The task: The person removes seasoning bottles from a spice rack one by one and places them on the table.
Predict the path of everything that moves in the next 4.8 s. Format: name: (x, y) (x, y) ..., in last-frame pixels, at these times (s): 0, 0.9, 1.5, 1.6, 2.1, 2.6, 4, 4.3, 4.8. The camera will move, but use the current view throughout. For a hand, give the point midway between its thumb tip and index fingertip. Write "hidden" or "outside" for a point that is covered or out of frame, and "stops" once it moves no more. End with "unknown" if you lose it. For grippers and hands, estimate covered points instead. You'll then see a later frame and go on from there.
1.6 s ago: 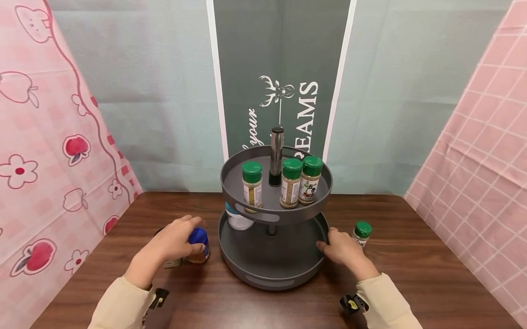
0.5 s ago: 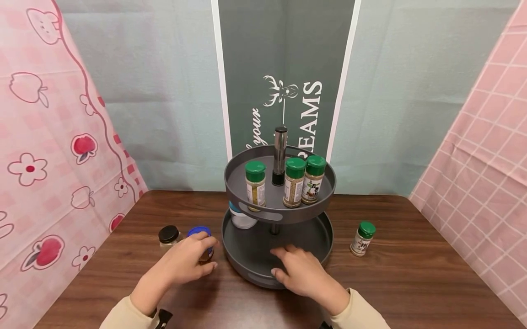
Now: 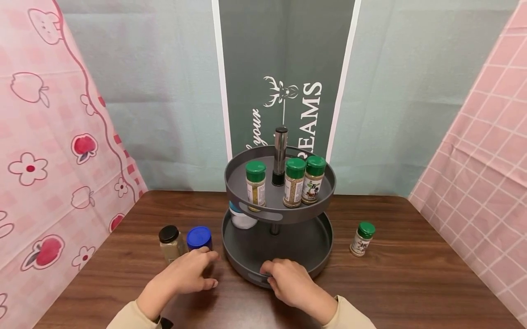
white seasoning pot with teal lid and handle: (243, 217) (242, 218) (239, 223) (239, 225) (240, 231) stops
left hand: (222, 275) (230, 283) (248, 300) (251, 303) (271, 316) (275, 315) (227, 272) stops
right hand: (271, 281) (280, 284) (304, 282) (309, 281) (320, 273) (321, 271) (276, 279) (271, 282) (277, 283)

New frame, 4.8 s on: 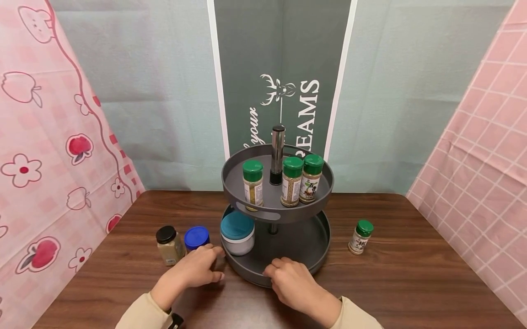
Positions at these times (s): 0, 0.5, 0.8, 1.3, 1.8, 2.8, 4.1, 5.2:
white seasoning pot with teal lid and handle: (238, 233) (241, 238) (245, 242) (255, 250) (263, 252) (265, 252) (265, 252) (275, 253)
left hand: (228, 271) (234, 281) (241, 289) (252, 301) (263, 307) (251, 298) (229, 280) (240, 291)
right hand: (275, 282) (288, 282) (301, 280) (322, 270) (330, 262) (328, 260) (305, 278) (318, 271)

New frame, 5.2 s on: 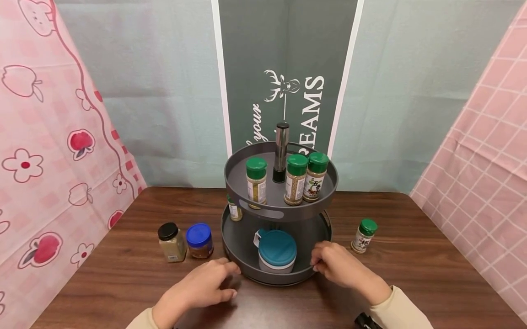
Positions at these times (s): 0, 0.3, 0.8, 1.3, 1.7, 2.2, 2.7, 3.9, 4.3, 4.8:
left hand: (242, 289) (250, 295) (258, 296) (261, 289) (264, 268) (262, 249) (267, 237) (263, 249) stops
right hand: (321, 270) (325, 268) (325, 266) (335, 231) (337, 238) (336, 242) stops

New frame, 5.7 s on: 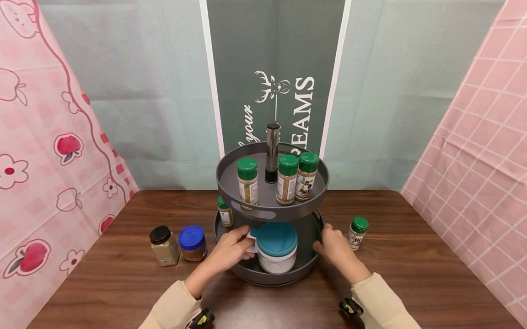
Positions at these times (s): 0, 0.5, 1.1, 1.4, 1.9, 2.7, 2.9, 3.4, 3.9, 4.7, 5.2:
white seasoning pot with teal lid and handle: (277, 247) (268, 246) (249, 247) (236, 253) (207, 259) (160, 253) (150, 252) (126, 251) (122, 242) (133, 248) (137, 251)
left hand: (258, 243) (251, 241) (228, 248) (215, 252) (189, 256) (137, 256) (125, 256) (102, 259) (99, 259) (108, 263) (114, 264)

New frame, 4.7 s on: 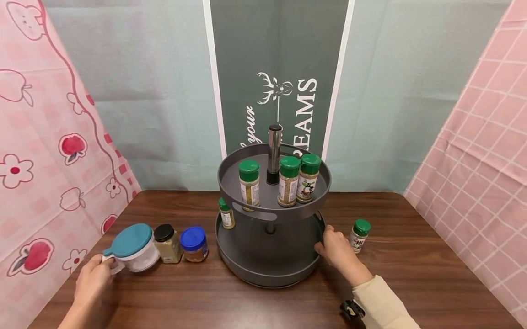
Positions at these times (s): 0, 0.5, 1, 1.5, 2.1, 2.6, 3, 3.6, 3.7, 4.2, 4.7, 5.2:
right hand: (330, 244) (330, 244) (330, 243) (330, 243) (331, 243) (330, 243) (330, 241) (330, 234) (328, 233) (302, 246) (278, 270) (276, 282)

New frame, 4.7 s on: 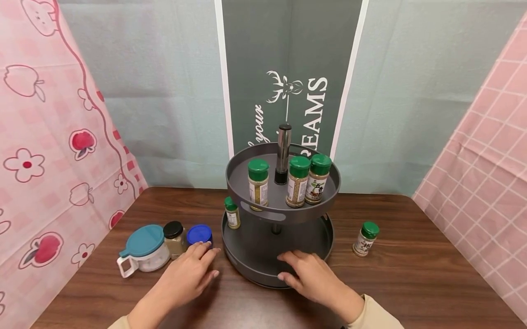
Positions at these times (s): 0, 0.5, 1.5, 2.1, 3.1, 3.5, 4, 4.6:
small green-capped seasoning bottle: (232, 213) (232, 213) (231, 223) (234, 237) (243, 249) (244, 250) (239, 245) (235, 240)
left hand: (221, 265) (225, 273) (241, 281) (255, 296) (268, 308) (261, 304) (248, 294) (223, 270)
right hand: (284, 271) (283, 283) (304, 281) (327, 270) (337, 250) (338, 251) (322, 263) (284, 282)

